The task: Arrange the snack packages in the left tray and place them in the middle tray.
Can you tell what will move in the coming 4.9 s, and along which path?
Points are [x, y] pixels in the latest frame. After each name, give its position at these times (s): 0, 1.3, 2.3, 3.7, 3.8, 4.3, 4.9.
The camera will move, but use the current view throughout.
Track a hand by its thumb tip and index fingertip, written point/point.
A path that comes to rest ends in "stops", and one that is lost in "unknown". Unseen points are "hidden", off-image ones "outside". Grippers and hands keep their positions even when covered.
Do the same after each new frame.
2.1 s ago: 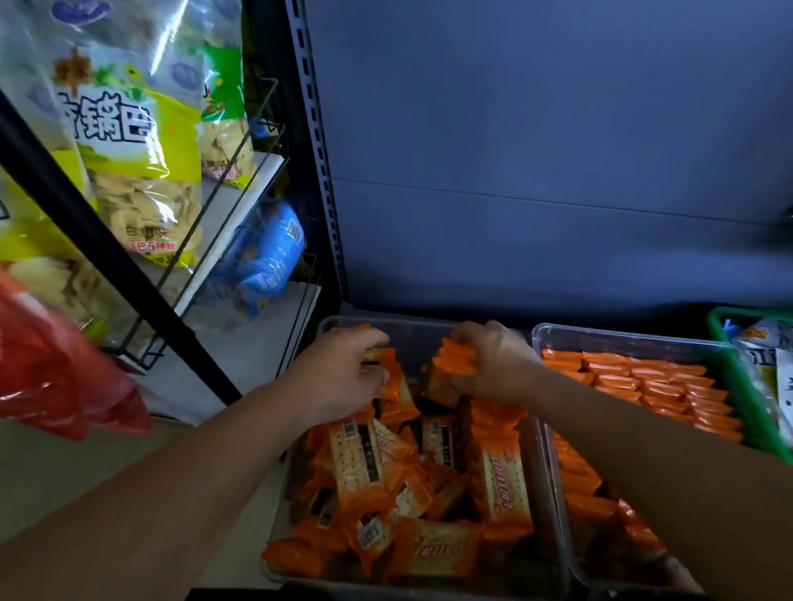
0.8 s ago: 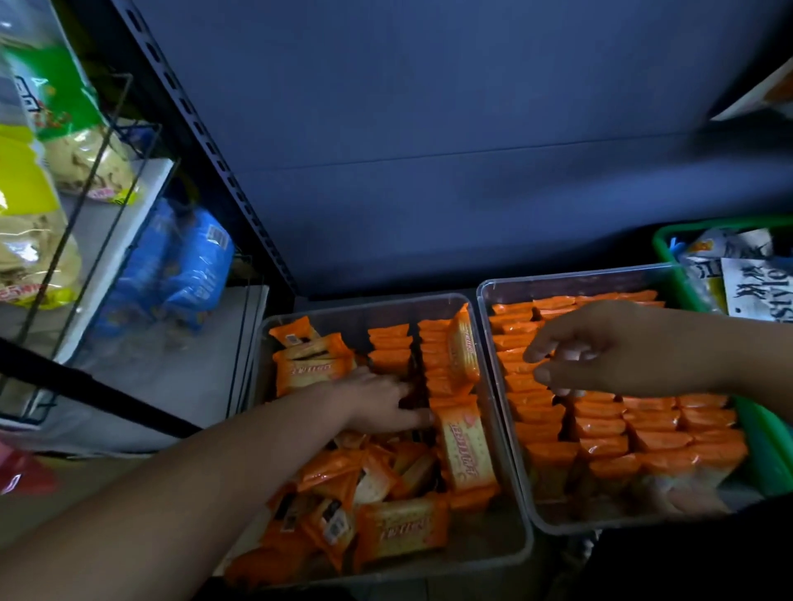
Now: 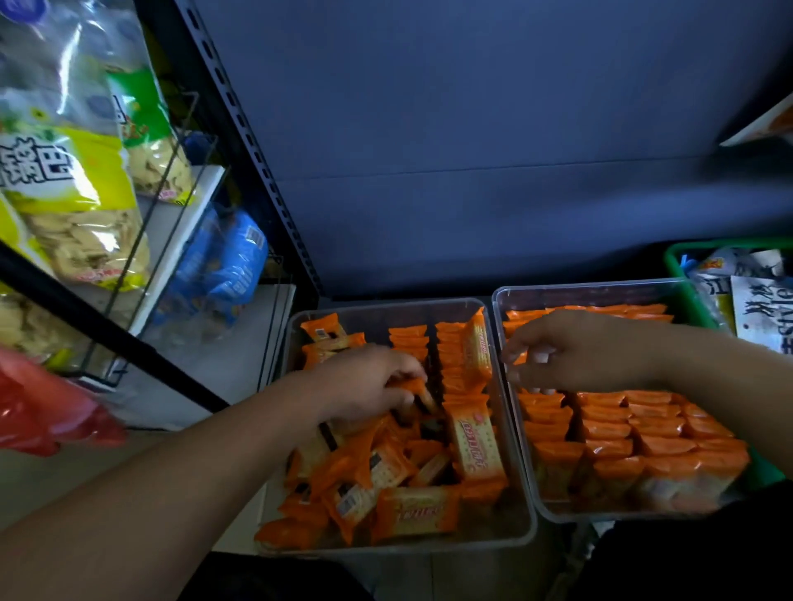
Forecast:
orange cracker packet: [416, 394] [524, 325] [518, 336] [419, 387] stops
orange cracker packet: [473, 440] [473, 440] [440, 395] [338, 375] [332, 374] stops
orange cracker packet: [326, 445] [326, 445] [326, 445] [326, 445] [326, 445] [345, 452] [418, 370]
left hand: [416, 393]/[427, 375] [460, 392]/[448, 367] [427, 388]/[419, 360] [325, 408]/[324, 392] [324, 401]/[319, 397] [327, 491]/[342, 438] [361, 369]/[363, 379]
right hand: [503, 370]/[495, 359] [527, 299]/[527, 300] [539, 325]/[520, 303] [422, 386]/[419, 344] [423, 379]/[420, 344] [429, 412]/[437, 409] [423, 370]/[416, 364]

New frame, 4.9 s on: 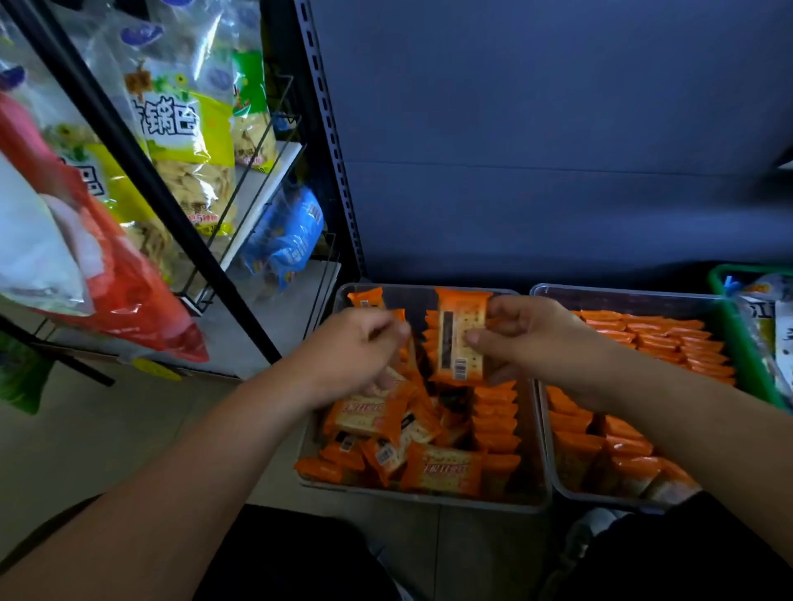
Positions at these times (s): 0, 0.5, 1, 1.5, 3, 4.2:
orange cracker packet: [461, 336] [463, 342] [467, 320] [495, 327] [539, 346] [560, 352]
orange cracker packet: [365, 413] [385, 382] [415, 326] [436, 309] [519, 328] [542, 334]
left hand: [410, 329]/[408, 341] [368, 412]/[362, 393] [401, 344]/[415, 305] [421, 325]/[428, 297] [424, 337]/[416, 310] [458, 424]/[451, 390]
right hand: [466, 336]/[459, 331] [461, 344]/[465, 337] [444, 332]/[482, 312] [479, 303]/[487, 267] [514, 331]/[523, 307] [534, 339]/[542, 321]

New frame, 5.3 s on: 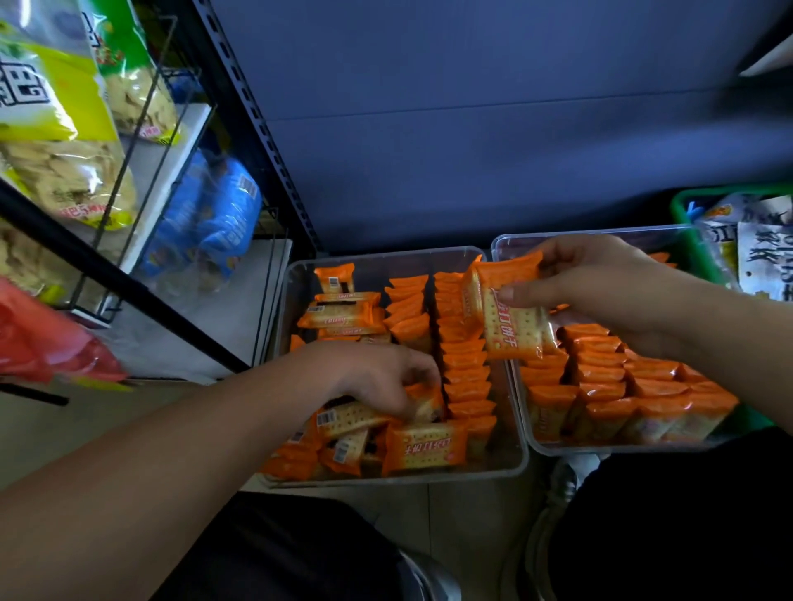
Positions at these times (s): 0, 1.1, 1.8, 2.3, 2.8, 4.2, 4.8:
orange cracker packet: [530, 312] [502, 314] [489, 325] [532, 337] [525, 331] [508, 333] [496, 354]
orange cracker packet: [511, 306] [482, 309] [469, 320] [512, 331] [506, 326] [491, 328] [480, 349]
orange cracker packet: [425, 446] [344, 302] [343, 284] [338, 279] stops
orange cracker packet: hidden hidden hidden hidden [382, 341] [345, 310] [304, 318]
left hand: [426, 419]/[444, 384] [343, 312]/[317, 279] [332, 299]/[338, 264] [415, 380]/[377, 389] [442, 421]/[412, 367] [362, 309]/[343, 288] [435, 397]/[432, 341]
right hand: [498, 299]/[504, 279] [469, 300]/[481, 270] [453, 309]/[468, 283] [494, 316]/[507, 303] [494, 314]/[498, 300] [478, 316]/[488, 291] [475, 331]/[483, 313]

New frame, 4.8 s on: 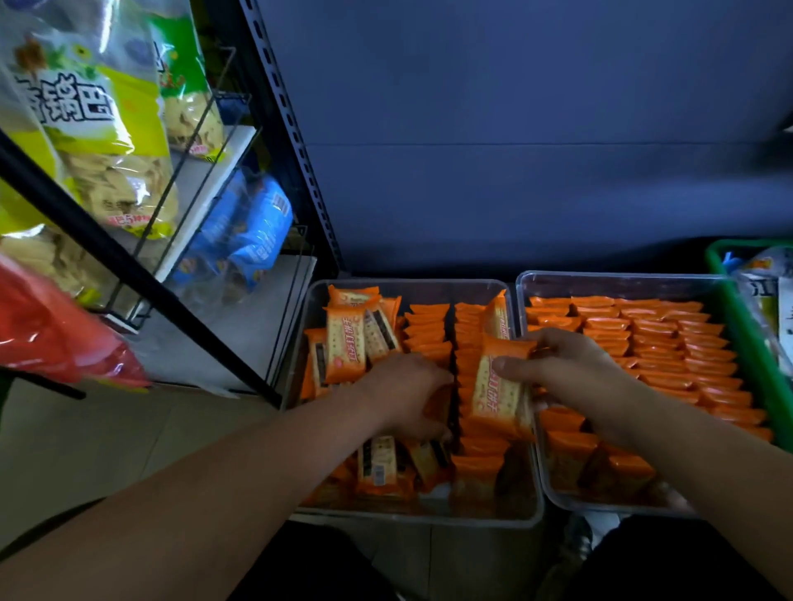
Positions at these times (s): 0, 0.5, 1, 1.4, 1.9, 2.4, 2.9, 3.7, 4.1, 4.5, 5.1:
orange cracker packet: [515, 394] [518, 392] [546, 372] [522, 337] [511, 342] hidden hidden hidden hidden hidden hidden
orange cracker packet: [499, 387] [501, 386] [531, 365] [510, 330] [499, 337] hidden hidden hidden hidden hidden hidden
orange cracker packet: [437, 403] [428, 390] [412, 345] [447, 326] [474, 329] [489, 319] [485, 322] [514, 350] [527, 366] [519, 374] [419, 417]
left hand: [448, 432]/[448, 372] [421, 370]/[424, 357] [395, 325]/[393, 318] [418, 351]/[428, 322] [456, 338]/[470, 324] [498, 338]/[481, 269] [482, 344]/[476, 268] [420, 392]/[417, 369] [436, 376]/[436, 352] [421, 457]/[424, 419] [359, 434]/[339, 428]
right hand: [495, 368]/[504, 350] [497, 368]/[506, 347] [523, 348]/[532, 320] [516, 315]/[517, 293] [508, 319]/[503, 303] [489, 307]/[492, 280] [471, 331]/[473, 287] [506, 351]/[514, 324] [519, 356]/[527, 324] [511, 363]/[517, 331] [420, 425]/[409, 368]

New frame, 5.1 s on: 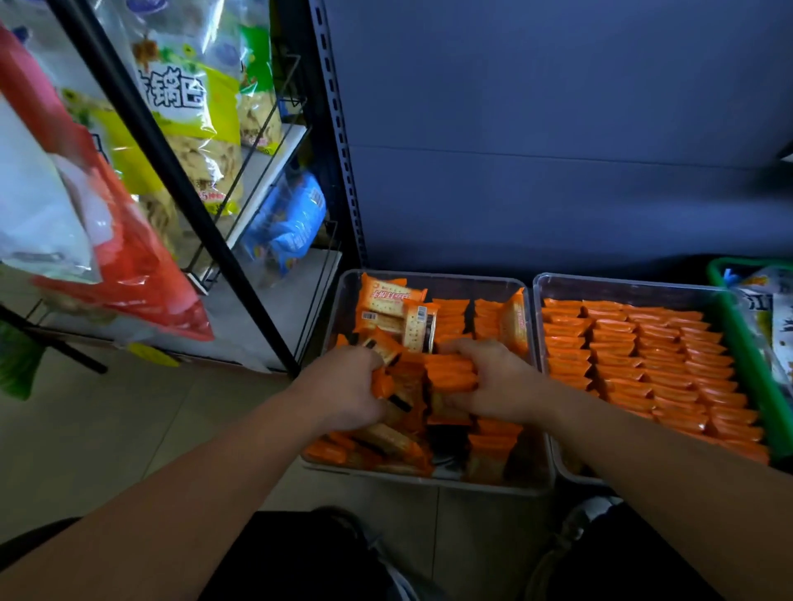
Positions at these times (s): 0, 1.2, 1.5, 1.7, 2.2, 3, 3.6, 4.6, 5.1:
orange cracker packet: [392, 387] [454, 312] [470, 305] [503, 292] [491, 295] [502, 289] [507, 297] [502, 338] [457, 387]
orange cracker packet: hidden [434, 327] [436, 304] [438, 293] [457, 294] [446, 283] [459, 288] [490, 351] [455, 424]
left hand: [387, 404]/[371, 397] [438, 262]/[442, 286] [454, 314]/[462, 276] [439, 296]/[443, 278] [463, 299]/[465, 283] [435, 290]/[443, 271] [445, 300]/[449, 274] [463, 330]/[466, 321] [416, 430]/[425, 379]
right hand: [444, 400]/[434, 350] [474, 315]/[459, 304] [480, 316]/[474, 310] [499, 297]/[502, 296] [499, 295]/[512, 285] [505, 282]/[501, 272] [512, 301]/[501, 255] [486, 325]/[489, 314] [445, 415]/[442, 388]

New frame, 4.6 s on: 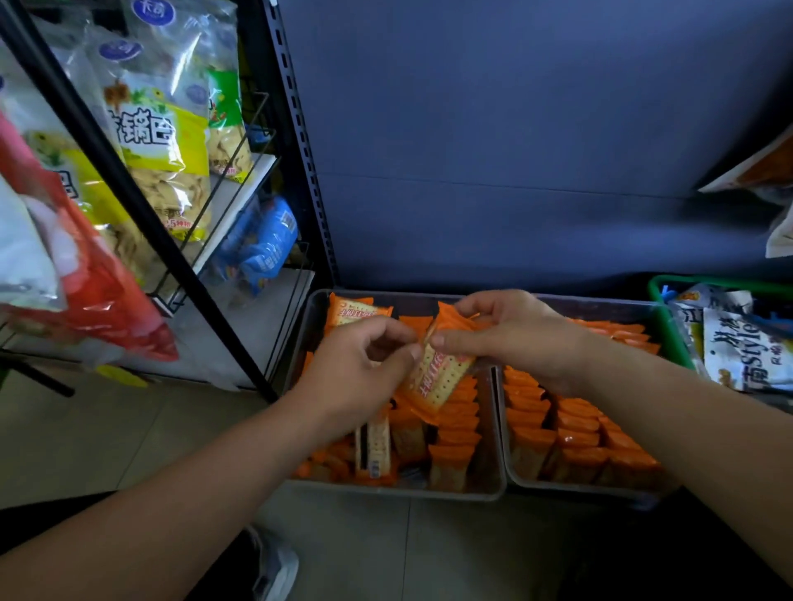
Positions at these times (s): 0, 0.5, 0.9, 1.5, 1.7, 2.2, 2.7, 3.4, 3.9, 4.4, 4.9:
orange cracker packet: [447, 356] [415, 402] [416, 410] hidden hidden hidden hidden hidden hidden hidden hidden
orange cracker packet: [435, 368] [412, 437] [411, 440] [407, 458] [407, 458] [407, 458] [407, 458] hidden hidden hidden hidden
orange cracker packet: [374, 446] [374, 446] [348, 433] [348, 396] [376, 373] [406, 343] [400, 346] [410, 463] [410, 461] [411, 465] [406, 458]
left hand: [414, 348]/[416, 341] [379, 445]/[388, 395] [346, 429]/[350, 398] [342, 390]/[339, 382] [357, 367]/[363, 358] [403, 322]/[383, 316] [381, 320]/[383, 316] [354, 444]/[359, 426] [362, 472]/[364, 451] [361, 440]/[352, 435] [395, 459]/[384, 434]
right hand: [431, 344]/[437, 334] [403, 429]/[401, 403] [409, 438]/[398, 397] [393, 429]/[390, 380] [397, 408]/[380, 367] [405, 389]/[422, 351] [429, 366]/[424, 345] [416, 454]/[415, 442] [414, 456]/[390, 411] [408, 458]/[393, 403] [409, 457]/[393, 399]

